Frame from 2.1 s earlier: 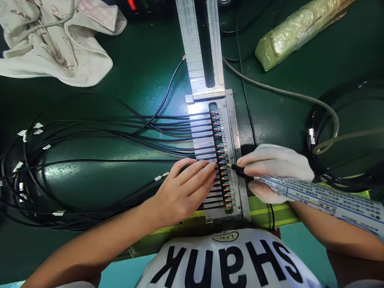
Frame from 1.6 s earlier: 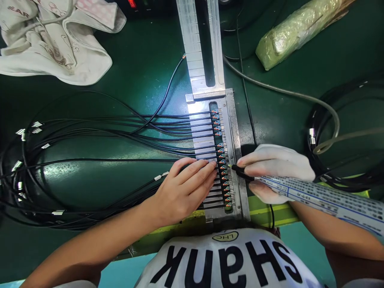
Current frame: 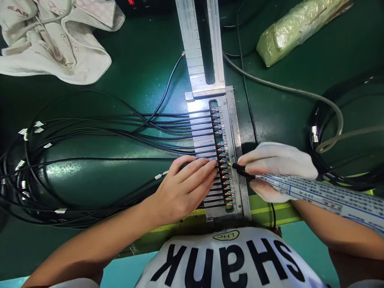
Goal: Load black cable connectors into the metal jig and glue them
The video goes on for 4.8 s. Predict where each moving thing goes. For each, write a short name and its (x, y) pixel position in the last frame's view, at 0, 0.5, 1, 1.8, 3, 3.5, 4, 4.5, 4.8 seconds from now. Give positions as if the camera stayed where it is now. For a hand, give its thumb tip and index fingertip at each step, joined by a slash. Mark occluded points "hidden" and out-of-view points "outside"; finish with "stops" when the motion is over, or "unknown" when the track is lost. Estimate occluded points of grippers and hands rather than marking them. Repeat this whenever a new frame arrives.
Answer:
glue dispensing pen with white and blue label: (315, 194) (324, 196) outside (331, 210) (308, 217) (306, 218) (302, 218) (300, 213) (300, 211)
left hand: (211, 182)/(220, 175) (211, 186)/(221, 178) (218, 204)/(221, 192) (219, 210)/(219, 190) (217, 202)/(219, 184) stops
right hand: (245, 180)/(246, 175) (248, 183)/(248, 176) (335, 127)/(324, 130) (266, 191)/(264, 181) (247, 193)/(248, 181) (246, 194)/(247, 183) (246, 192)/(247, 183) stops

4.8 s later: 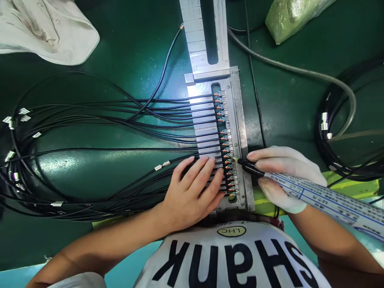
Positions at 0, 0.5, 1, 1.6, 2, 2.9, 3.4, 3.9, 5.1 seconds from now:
glue dispensing pen with white and blue label: (318, 198) (316, 193) (325, 198) (324, 198) (322, 199) (325, 201) (326, 201) (335, 218) (330, 213)
right hand: (253, 178)/(255, 168) (253, 177)/(257, 162) (256, 177)/(258, 164) (255, 176)/(257, 166) (256, 178)/(257, 168) (257, 177)/(257, 167) (254, 178)/(258, 165) (261, 189)/(263, 183) (260, 188)/(259, 182)

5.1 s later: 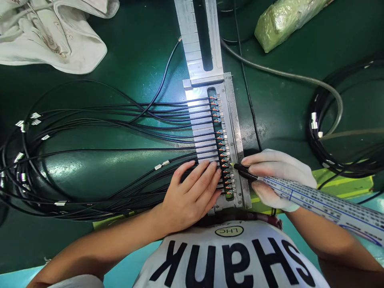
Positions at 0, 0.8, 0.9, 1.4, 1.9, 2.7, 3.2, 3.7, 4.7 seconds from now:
glue dispensing pen with white and blue label: (312, 199) (309, 196) (310, 196) (321, 212) (312, 205) (314, 208) (313, 207) (310, 203) (317, 220)
right hand: (252, 181)/(250, 174) (247, 177)/(248, 169) (248, 177)/(248, 168) (260, 191)/(256, 182) (251, 184)/(250, 178) (252, 187)/(252, 184) (253, 188)/(252, 183) (252, 183)/(250, 179) (253, 195)/(252, 190)

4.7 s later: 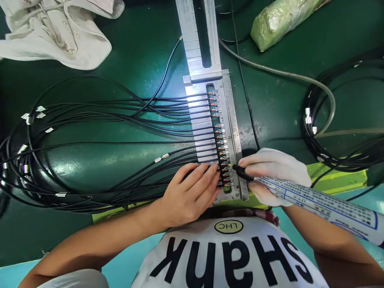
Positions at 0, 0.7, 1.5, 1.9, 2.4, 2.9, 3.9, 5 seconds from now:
glue dispensing pen with white and blue label: (306, 198) (306, 200) (306, 199) (303, 194) (300, 190) (302, 191) (303, 193) (331, 226)
left hand: (218, 188)/(221, 177) (218, 188)/(222, 178) (217, 188)/(222, 178) (216, 187)/(221, 178) (216, 187)/(220, 177) (217, 187)/(220, 176) (217, 187)/(220, 177) (222, 201)/(224, 191)
right hand: (248, 181)/(246, 176) (248, 182)/(246, 177) (249, 181)/(246, 178) (249, 178)/(245, 176) (248, 176)/(245, 174) (247, 178)/(245, 173) (247, 178)/(245, 174) (265, 197)/(261, 197)

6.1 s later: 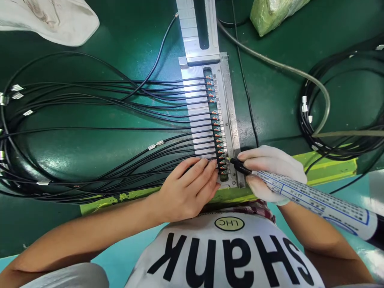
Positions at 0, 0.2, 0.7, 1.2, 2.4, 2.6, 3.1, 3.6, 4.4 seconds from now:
glue dispensing pen with white and blue label: (303, 195) (302, 197) (297, 192) (285, 187) (301, 194) (300, 194) (302, 196) (301, 195) (299, 193)

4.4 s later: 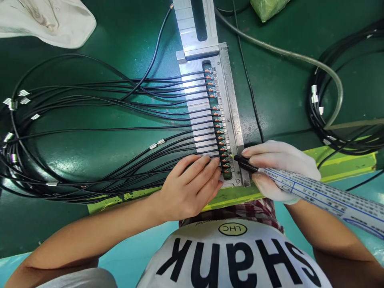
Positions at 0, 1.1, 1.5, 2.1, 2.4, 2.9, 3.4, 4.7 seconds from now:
glue dispensing pen with white and blue label: (313, 193) (315, 192) (317, 193) (315, 191) (318, 197) (319, 208) stops
right hand: (249, 173)/(251, 166) (252, 174)/(250, 167) (253, 173)/(252, 168) (251, 169)/(248, 164) (255, 174)/(253, 167) (254, 181)/(253, 177) (252, 181)/(252, 174) (251, 183)/(251, 176)

